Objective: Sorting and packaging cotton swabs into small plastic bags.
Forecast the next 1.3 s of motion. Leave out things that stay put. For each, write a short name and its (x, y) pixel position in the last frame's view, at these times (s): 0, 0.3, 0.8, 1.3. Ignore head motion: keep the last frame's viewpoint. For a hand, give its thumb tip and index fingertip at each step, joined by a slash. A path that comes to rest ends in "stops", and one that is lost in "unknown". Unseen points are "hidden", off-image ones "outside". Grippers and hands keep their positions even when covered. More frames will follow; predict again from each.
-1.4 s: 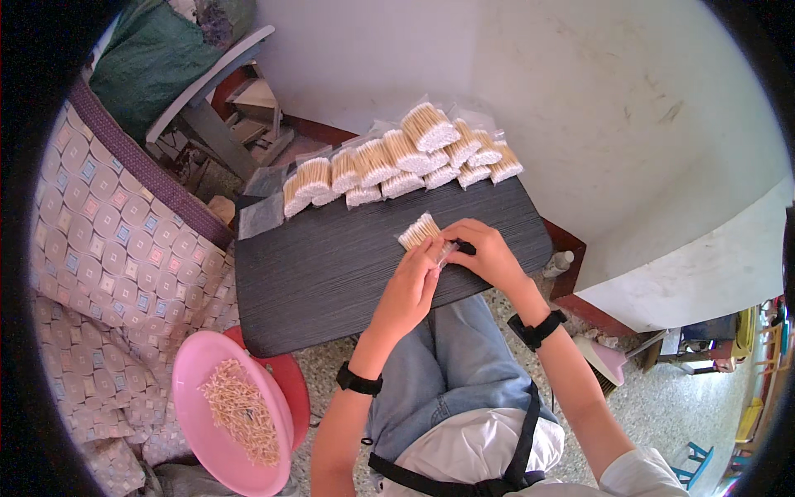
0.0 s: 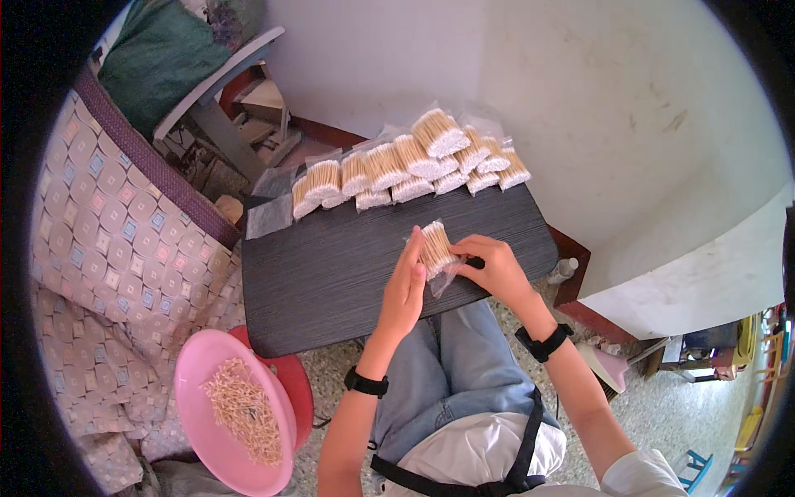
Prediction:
right hand: (452, 270)/(455, 252) (450, 267)/(455, 250) (434, 271)/(456, 251) (432, 279)/(445, 223)

